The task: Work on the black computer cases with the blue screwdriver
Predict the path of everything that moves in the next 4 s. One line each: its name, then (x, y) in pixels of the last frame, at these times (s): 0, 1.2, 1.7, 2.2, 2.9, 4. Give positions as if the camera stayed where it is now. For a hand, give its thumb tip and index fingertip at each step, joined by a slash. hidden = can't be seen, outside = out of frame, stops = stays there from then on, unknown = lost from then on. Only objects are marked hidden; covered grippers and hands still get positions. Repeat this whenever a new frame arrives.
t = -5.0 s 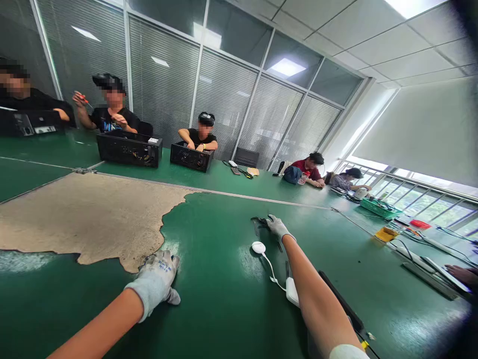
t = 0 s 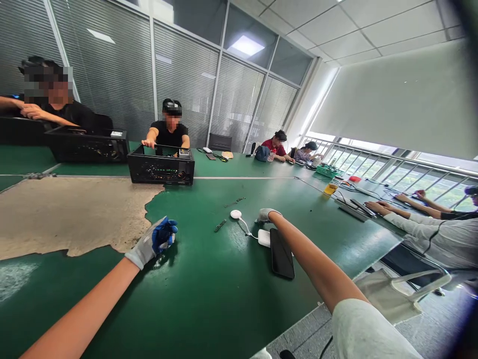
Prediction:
thin dark stick-shaped tool: (238, 200) (238, 200) (238, 200) (239, 197) (229, 201) (226, 202)
right hand: (258, 224)/(261, 224) (250, 184)/(247, 188) (244, 200)/(245, 200) (242, 201)/(242, 199) (233, 205)/(232, 205) (232, 208)/(231, 204)

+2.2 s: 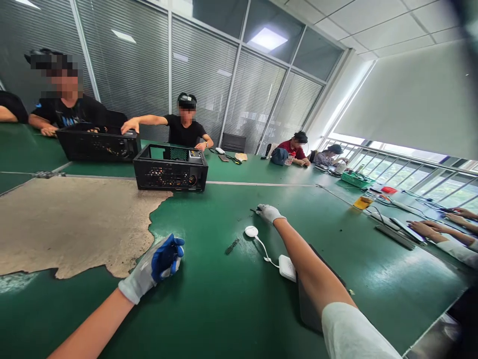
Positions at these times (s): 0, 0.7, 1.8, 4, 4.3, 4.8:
black open computer case: (171, 170) (171, 170) (171, 170) (155, 195) stops
thin dark stick-shaped tool: (256, 211) (245, 216) (242, 217) (266, 206) (275, 208) (262, 219)
left hand: (173, 238)/(182, 245) (173, 237)/(181, 245) (172, 238)/(181, 246) (209, 191)/(202, 190) (236, 214)/(239, 212) (239, 223)/(238, 220)
right hand: (257, 213)/(257, 211) (247, 218)/(247, 217) (247, 222)/(246, 216) (255, 206)/(254, 210) (272, 216)/(271, 216) (262, 226)/(258, 221)

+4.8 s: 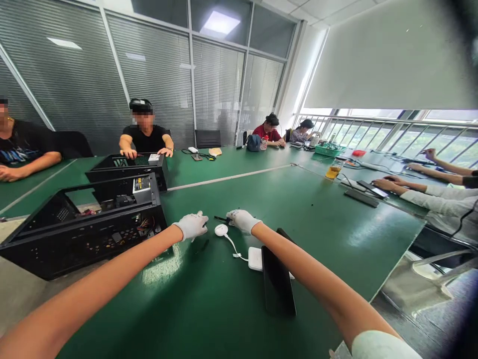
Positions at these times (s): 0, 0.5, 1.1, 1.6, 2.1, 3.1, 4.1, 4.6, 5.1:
black open computer case: (90, 227) (90, 227) (90, 227) (90, 227) (87, 234) (97, 273) (125, 284) (122, 286) (123, 282)
thin dark stick-shaped tool: (223, 219) (224, 209) (220, 212) (112, 153) hidden hidden hidden hidden hidden
small dark memory stick: (203, 249) (196, 261) (142, 216) (61, 149) hidden hidden hidden hidden hidden
left hand: (204, 228)/(205, 224) (206, 250)/(205, 241) (197, 248)/(196, 244) (67, 159)/(67, 162) (78, 214)/(79, 205) (80, 259)/(93, 253) (101, 286)/(110, 280) (108, 289)/(119, 286) unknown
right hand: (231, 223)/(228, 220) (231, 218)/(230, 220) (211, 205)/(212, 207) (120, 161)/(124, 165) (117, 208)/(118, 208) (121, 251)/(114, 250) (141, 278)/(141, 278) (126, 280)/(133, 276) (116, 276)/(126, 269)

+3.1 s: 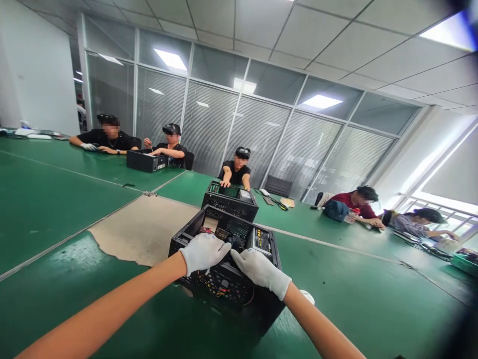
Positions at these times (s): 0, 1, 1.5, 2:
black open computer case: (226, 267) (236, 290) stops
left hand: (225, 250)/(226, 250) (220, 278)/(220, 277) (232, 286)/(230, 288) unknown
right hand: (241, 260)/(233, 255) (252, 295)/(249, 294) (241, 288)/(240, 286) (236, 279)/(235, 277)

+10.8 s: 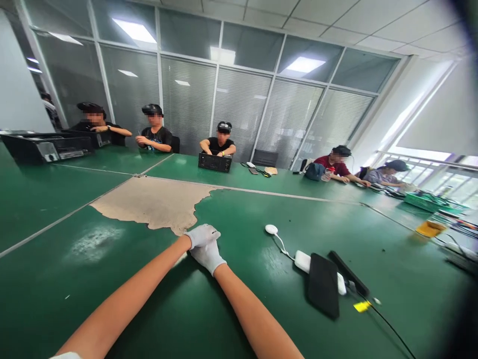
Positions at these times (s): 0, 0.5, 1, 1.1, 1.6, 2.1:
left hand: (220, 240)/(215, 240) (219, 239)/(213, 246) (218, 238)/(215, 244) (218, 238)/(215, 243) (214, 240)/(215, 242) (212, 220)/(216, 219)

